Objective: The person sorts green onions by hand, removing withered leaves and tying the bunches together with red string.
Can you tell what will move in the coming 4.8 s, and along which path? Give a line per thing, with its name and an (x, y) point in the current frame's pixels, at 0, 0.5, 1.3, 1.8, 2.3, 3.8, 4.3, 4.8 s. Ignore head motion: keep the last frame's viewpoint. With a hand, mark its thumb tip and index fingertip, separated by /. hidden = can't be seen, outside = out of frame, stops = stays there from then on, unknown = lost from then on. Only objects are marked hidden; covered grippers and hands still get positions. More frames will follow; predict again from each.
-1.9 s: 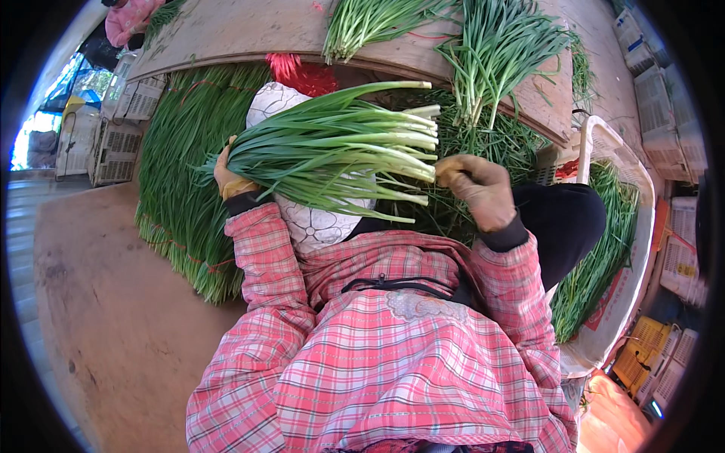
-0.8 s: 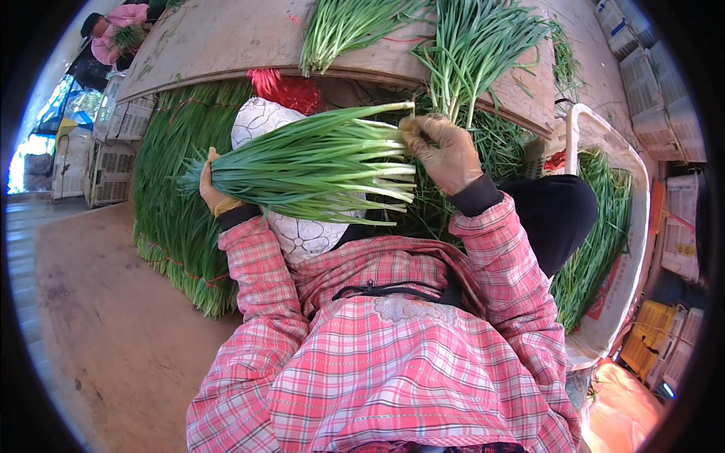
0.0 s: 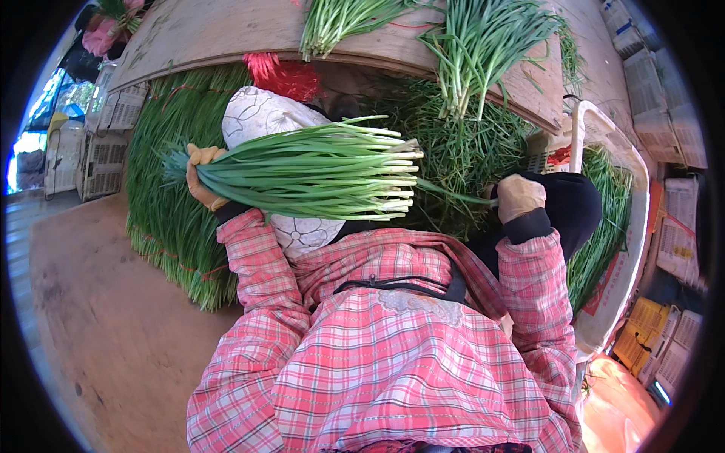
bunch of green onions: (297, 172) (291, 181) (285, 190) (285, 178) (234, 156) (423, 75) (402, 90) (398, 77)
left hand: (191, 163)/(192, 155) (181, 169)/(185, 172) (174, 182)/(175, 178) (181, 159)/(183, 140) (173, 119)/(184, 95) (436, 231)/(429, 165) (421, 232)/(413, 161) (397, 214)/(362, 133)
right hand: (506, 199)/(505, 198) (421, 174)/(418, 165) (466, 193)/(469, 171) (412, 197)/(414, 189) (398, 193)/(407, 115) (458, 106)/(439, 101) (402, 197)/(414, 151) (380, 201)/(383, 155)

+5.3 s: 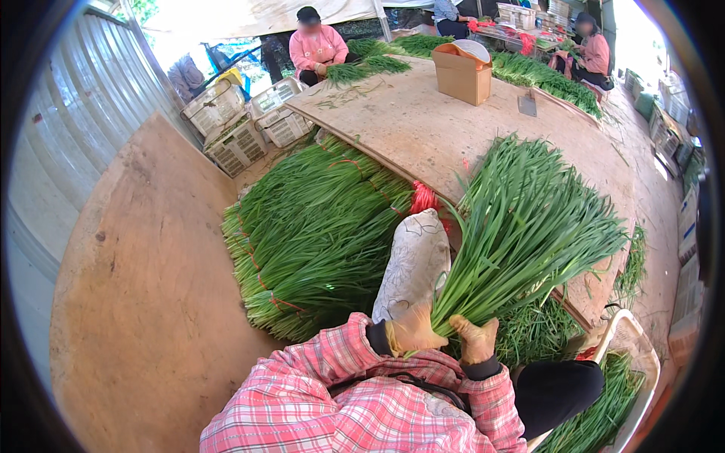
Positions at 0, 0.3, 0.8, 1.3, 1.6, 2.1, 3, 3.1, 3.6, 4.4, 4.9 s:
bunch of green onions: (504, 251) (480, 221) (446, 238) (475, 266) (487, 265) (460, 264) (456, 268) (460, 270) (458, 256) (544, 133) (518, 177)
left hand: (452, 339)/(467, 295) (418, 300)/(425, 267) (400, 294)/(398, 247) (387, 294)/(419, 268) (385, 293)/(423, 280) (356, 268)/(389, 251) (365, 269)/(391, 254) (371, 266)/(398, 251) (361, 227)/(396, 210) (527, 176)/(525, 173) (509, 201)/(505, 206)
right hand: (451, 318)/(465, 295) (467, 298)/(471, 280) (485, 298)/(476, 292) (518, 299)/(514, 301) (453, 301)/(442, 271) (471, 329)/(473, 322) (502, 315)/(504, 307) (512, 322)/(513, 318) (519, 331)/(520, 321) (487, 345)/(487, 338) (489, 334)/(485, 328)

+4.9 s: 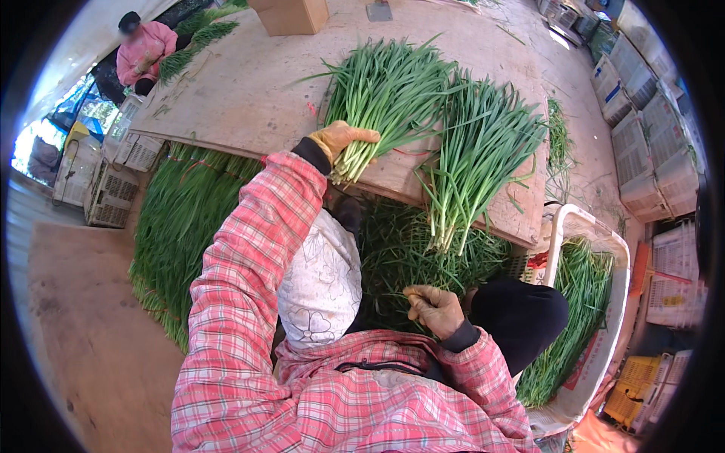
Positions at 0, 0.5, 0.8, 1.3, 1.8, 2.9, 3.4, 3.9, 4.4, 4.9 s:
bunch of green onions: (379, 102) (384, 113) (382, 116) (382, 116) hidden hidden hidden hidden hidden hidden
bunch of green onions: (476, 156) (476, 156) (476, 156) (476, 156) (494, 157) (525, 221) (590, 184) (405, 98) (282, 287) (306, 297)
left hand: (376, 137)/(375, 143) (369, 134)/(344, 114) (358, 127)/(347, 106) (344, 124)/(335, 99) (468, 242)/(456, 213) (527, 258)/(531, 233) (590, 196)/(598, 174) (453, 151)/(461, 137) (171, 232)/(175, 222) (203, 242)/(203, 228)
right hand: (413, 298)/(406, 291) (385, 228)/(390, 210) (375, 228)/(378, 208) (473, 268)/(467, 266) (465, 214)/(459, 214) (485, 275)/(506, 248) (528, 194)/(544, 174) (432, 263)/(455, 198) (421, 316)/(425, 306) (377, 296)/(380, 256)

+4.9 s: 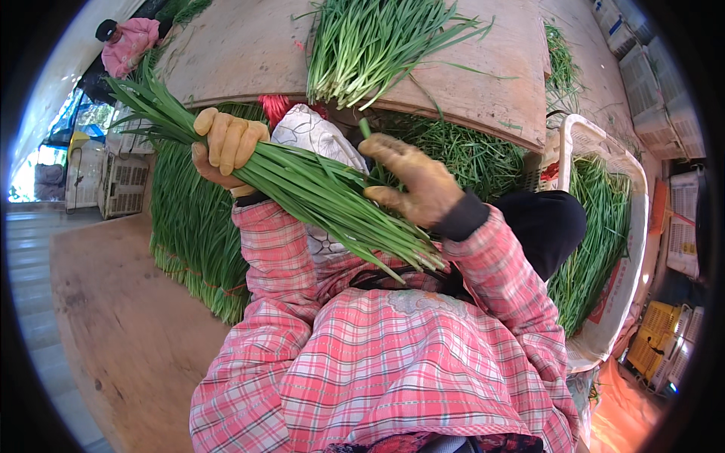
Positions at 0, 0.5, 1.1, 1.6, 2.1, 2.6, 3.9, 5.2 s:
bunch of green onions: (297, 183) (315, 179) (317, 191) (321, 198) (316, 192) (329, 187) (333, 156) (326, 172)
left hand: (198, 150)/(199, 141) (206, 149)/(207, 138) (226, 156)/(228, 144) (226, 154)/(229, 143) (230, 148)/(234, 134) (235, 143)/(237, 139) (247, 133)/(251, 126) (241, 139)/(244, 129)
right hand: (377, 192)/(376, 152) (485, 154)/(473, 158) (474, 192)/(485, 185) (440, 208)/(436, 215) (389, 222)/(385, 209) (478, 223)/(476, 219) (433, 200)/(425, 179) (415, 191)/(409, 185)

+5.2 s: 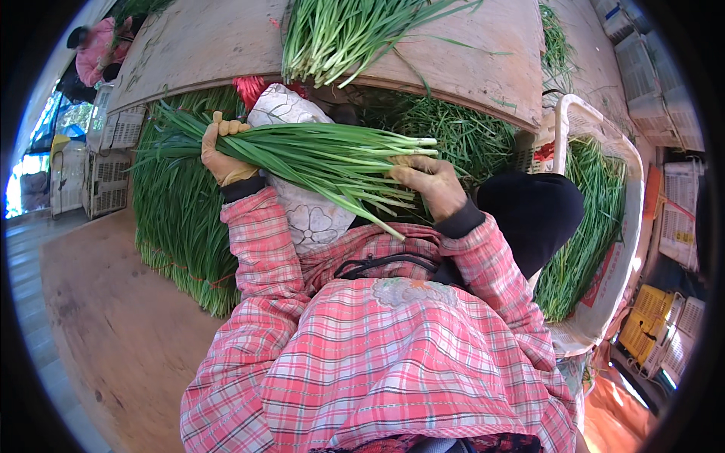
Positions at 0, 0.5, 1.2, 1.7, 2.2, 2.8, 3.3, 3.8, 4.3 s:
bunch of green onions: (304, 155) (304, 154) (287, 155) (303, 172) (296, 185) (309, 180) (303, 170) (303, 174) (298, 170)
left hand: (213, 127)/(216, 116) (212, 129)/(214, 115) (204, 128)/(207, 119) (210, 131)/(213, 130) (205, 149)/(206, 155) (213, 140)/(215, 148) (215, 139)/(216, 137) (213, 137)/(218, 125) (211, 134)/(218, 121)
right hand: (400, 173)/(393, 167) (427, 206)/(419, 184) (397, 180)/(394, 161) (449, 196)/(449, 187) (424, 211)/(419, 210) (414, 199)/(408, 202) (389, 224)/(377, 185) (432, 209)/(419, 188) (387, 186)/(380, 166)

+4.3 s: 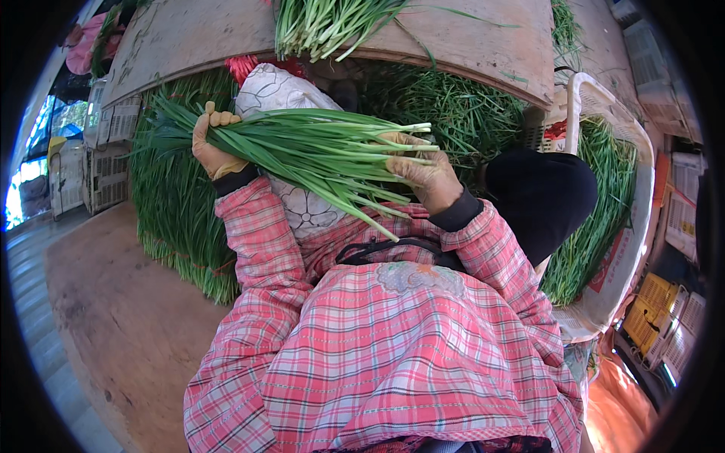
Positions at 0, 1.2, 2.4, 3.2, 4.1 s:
bunch of green onions: (297, 149) (289, 160) (298, 84) (504, 91) (454, 76)
left hand: (203, 118)/(209, 104) (198, 122)/(204, 108) outside (429, 8)/(442, 10) (451, 113)/(463, 123)
right hand: (391, 164)/(383, 143) (392, 165)/(394, 157) (461, 182)/(468, 174) (511, 99)/(470, 77) (456, 168)/(464, 148)

